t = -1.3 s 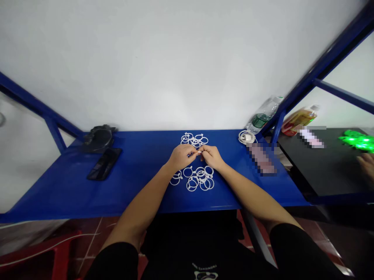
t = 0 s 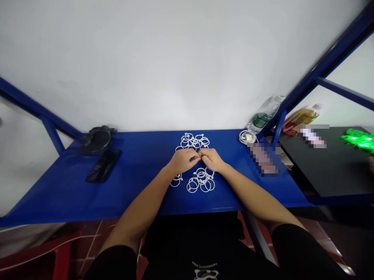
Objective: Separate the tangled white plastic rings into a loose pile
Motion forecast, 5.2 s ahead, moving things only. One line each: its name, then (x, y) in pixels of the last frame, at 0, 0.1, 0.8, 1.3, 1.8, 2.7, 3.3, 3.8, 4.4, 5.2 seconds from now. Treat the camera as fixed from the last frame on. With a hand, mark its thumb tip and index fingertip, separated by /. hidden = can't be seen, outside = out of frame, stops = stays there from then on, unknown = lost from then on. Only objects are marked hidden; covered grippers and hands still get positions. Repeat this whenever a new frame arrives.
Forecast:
white plastic ring: (175, 180) (175, 180) (182, 177) (190, 170) (195, 158) (198, 156) hidden hidden hidden hidden
white plastic ring: hidden hidden hidden hidden (189, 170) (189, 170) (188, 169) (196, 158) (194, 149) hidden
left hand: (200, 157)/(197, 159) (199, 156)/(198, 157) (185, 171)/(184, 171) (190, 166)/(188, 166) (193, 154)/(191, 155) (197, 156)/(195, 157) (189, 165)/(188, 165) (196, 155)/(195, 158) (193, 150)/(193, 147) (198, 162)/(198, 165)
right hand: (202, 157)/(199, 161) (203, 156)/(199, 159) (202, 150)/(197, 147) (201, 152)/(196, 150) (199, 155)/(196, 157) (204, 155)/(200, 158) (205, 149)/(198, 144) (199, 156)/(197, 157) (201, 152)/(196, 149) (200, 151)/(197, 150)

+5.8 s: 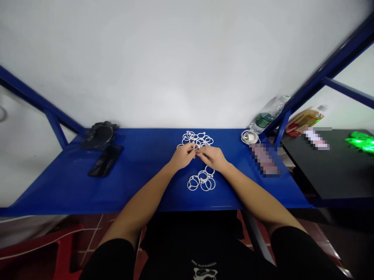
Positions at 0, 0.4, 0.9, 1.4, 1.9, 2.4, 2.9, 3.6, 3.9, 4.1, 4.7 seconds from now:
white plastic ring: hidden (202, 176) (202, 176) (202, 176) (205, 160) (202, 152) (202, 159) (202, 159) (202, 159) (202, 159) (208, 143)
left hand: (195, 150)/(197, 149) (199, 153)/(198, 154) (200, 156)/(198, 158) (191, 148)/(189, 145) (194, 155)/(191, 156) (198, 155)/(203, 155) (197, 159)/(204, 160) (199, 159)/(205, 159) (200, 161)/(203, 161) (197, 161)/(202, 162) (198, 154)/(198, 155)
right hand: (198, 155)/(193, 154) (206, 154)/(200, 155) (204, 154)/(200, 158) (208, 163)/(202, 160) (207, 158)/(205, 159) (205, 151)/(203, 150) (199, 157)/(201, 157) (199, 158)/(201, 157) (199, 159)/(203, 158) (200, 160)/(203, 159) (211, 140)/(211, 139)

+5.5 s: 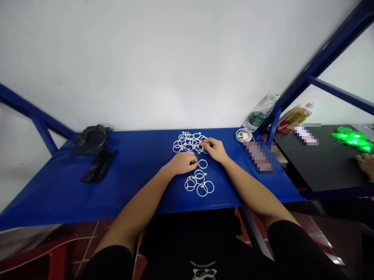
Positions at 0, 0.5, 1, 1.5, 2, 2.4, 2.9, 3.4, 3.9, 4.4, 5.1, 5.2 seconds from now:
white plastic ring: (203, 164) (197, 151) (195, 152) (195, 154) (198, 148) hidden hidden hidden hidden hidden hidden hidden
white plastic ring: (199, 174) (199, 174) (199, 174) (199, 174) (199, 174) (198, 173) (193, 154) (195, 153) (197, 157) (196, 159) (197, 155) (197, 150)
left hand: (197, 163)/(197, 165) (192, 149)/(194, 147) (190, 151)/(196, 149) (188, 154)/(196, 154) (191, 150)/(194, 146) (198, 169)/(199, 170) (188, 148)/(189, 151) (192, 150)/(192, 152) (197, 155)/(197, 153) (197, 155)/(195, 156) (198, 155)/(196, 157) (194, 151)/(193, 152)
right hand: (203, 144)/(202, 144) (199, 150)/(202, 150) (196, 155)/(199, 156) (196, 157)/(196, 159) (203, 144)/(201, 144) (201, 145)/(200, 144) (197, 152)/(196, 154) (199, 151)/(197, 154) (198, 155)/(198, 157) (198, 155)/(198, 159) (200, 154)/(196, 156) (200, 152)/(195, 148)

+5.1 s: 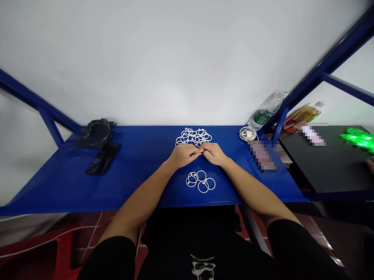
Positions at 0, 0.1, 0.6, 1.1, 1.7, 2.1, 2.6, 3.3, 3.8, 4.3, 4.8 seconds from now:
white plastic ring: (201, 176) (201, 176) (201, 172) (199, 154) (196, 152) (194, 143) hidden hidden hidden hidden hidden
white plastic ring: (193, 177) (193, 177) (193, 177) (193, 177) (193, 177) (193, 177) (194, 172) (196, 157) (197, 153) (194, 149) hidden
left hand: (200, 152)/(198, 153) (196, 147)/(195, 148) (196, 149)/(196, 147) (197, 150)/(200, 149) (192, 149)/(196, 151) (190, 144)/(194, 137) (193, 169)/(192, 169) (193, 149)/(192, 151) (195, 150)/(198, 149) (189, 146)/(196, 146) (192, 176)/(192, 169)
right hand: (203, 151)/(199, 152) (202, 149)/(198, 144) (200, 170)/(198, 169) (201, 151)/(201, 151) (196, 153)/(198, 154) (199, 148)/(201, 150) (200, 147)/(200, 144) (195, 156)/(194, 154) (197, 150)/(199, 151) (196, 152)/(197, 151) (201, 143)/(201, 143)

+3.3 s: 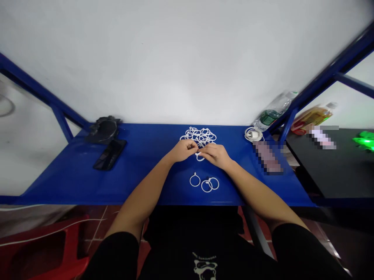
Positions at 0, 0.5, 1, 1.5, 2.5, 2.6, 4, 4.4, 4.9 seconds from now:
white plastic ring: (200, 156) (201, 152) (198, 148) hidden hidden hidden hidden hidden hidden
white plastic ring: (195, 180) (195, 180) (195, 180) (195, 180) (197, 151) (199, 151) (199, 151) (201, 148) hidden
white plastic ring: (214, 184) (214, 184) (214, 184) (214, 184) (214, 184) (214, 184) (214, 184) (214, 184) (202, 168)
left hand: (197, 149)/(196, 151) (199, 149)/(202, 149) (193, 145)/(199, 145) (195, 176)/(195, 169) (196, 149)/(199, 147) (197, 148)/(201, 146) (195, 149)/(199, 151) (204, 156)/(204, 152) (201, 168)/(205, 168)
right hand: (199, 155)/(197, 153) (201, 150)/(202, 151) (199, 152)/(201, 151) (205, 143)/(205, 142) (199, 155)/(200, 155) (200, 153)/(203, 156) (200, 152)/(201, 154) (205, 143)/(205, 139) (206, 143)/(205, 143)

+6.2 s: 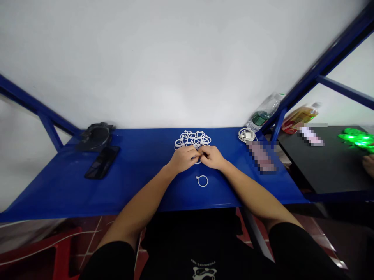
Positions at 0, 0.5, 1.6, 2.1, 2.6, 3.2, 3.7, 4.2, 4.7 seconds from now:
white plastic ring: (202, 180) (202, 180) (199, 151) (198, 152) hidden hidden hidden hidden hidden
left hand: (197, 154)/(198, 157) (183, 141)/(184, 142) (196, 149)/(195, 150) (197, 150)/(195, 152) (195, 153)/(190, 135) (195, 161)/(191, 138) (196, 156)/(191, 138) (195, 157)/(189, 135) (197, 154)/(193, 134)
right hand: (201, 156)/(199, 157) (196, 171)/(197, 165) (198, 149)/(195, 147) (202, 150)/(196, 149) (204, 147)/(196, 142) (194, 153)/(195, 136) (194, 151)/(196, 138) (194, 152)/(196, 139) (197, 147)/(198, 135)

